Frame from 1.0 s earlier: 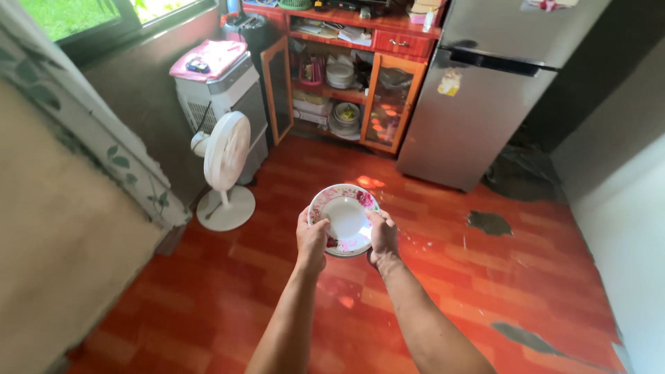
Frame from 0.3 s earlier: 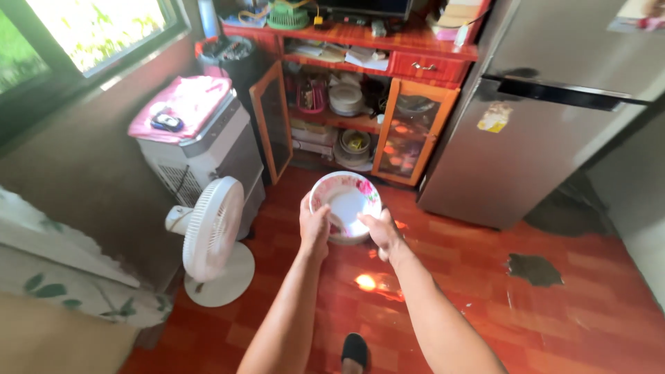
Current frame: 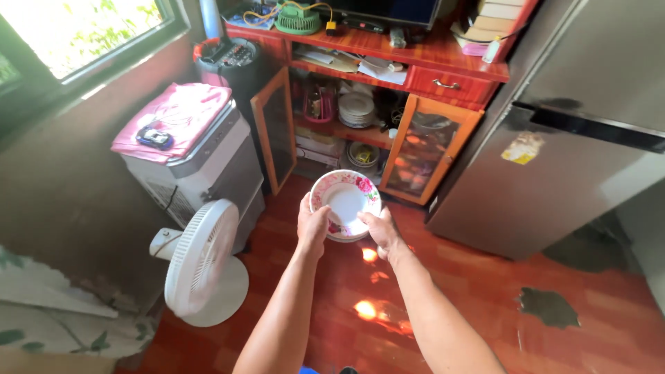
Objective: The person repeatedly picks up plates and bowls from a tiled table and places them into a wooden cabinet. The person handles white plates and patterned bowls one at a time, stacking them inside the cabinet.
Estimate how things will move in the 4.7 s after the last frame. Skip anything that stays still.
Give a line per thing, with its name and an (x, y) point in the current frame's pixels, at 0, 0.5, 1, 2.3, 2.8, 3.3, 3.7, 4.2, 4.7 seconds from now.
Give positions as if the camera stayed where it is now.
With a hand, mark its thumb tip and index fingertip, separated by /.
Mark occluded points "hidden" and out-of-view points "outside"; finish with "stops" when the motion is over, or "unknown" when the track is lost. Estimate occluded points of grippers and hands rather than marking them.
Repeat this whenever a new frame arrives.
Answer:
stack of white bowls with pink floral rims: (345, 204) (326, 85) (339, 63) (336, 107) (334, 125) (333, 118) (334, 119) (335, 116) (325, 95)
left hand: (328, 207)/(318, 190) (326, 137)/(321, 131) (338, 121)/(335, 116) (338, 135)/(337, 135) (339, 129)/(340, 131) (347, 126)/(339, 121) (347, 130)/(336, 125) stops
right hand: (358, 212)/(364, 204) (349, 142)/(357, 141) (357, 128)/(360, 135) (356, 144)/(357, 145) (356, 140)/(357, 141) (357, 127)/(359, 131) (356, 127)/(355, 133) (349, 131)/(357, 132) (350, 129)/(355, 131)

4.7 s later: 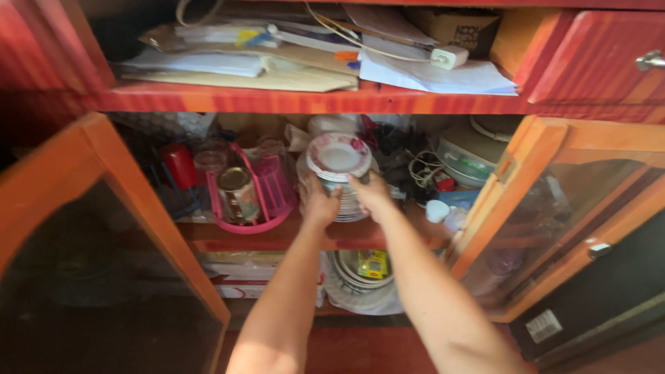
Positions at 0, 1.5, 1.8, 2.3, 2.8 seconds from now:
left hand: (340, 188)/(308, 170) (479, 115)/(473, 147) outside unknown
right hand: (347, 176)/(354, 178) outside/(641, 185) outside unknown

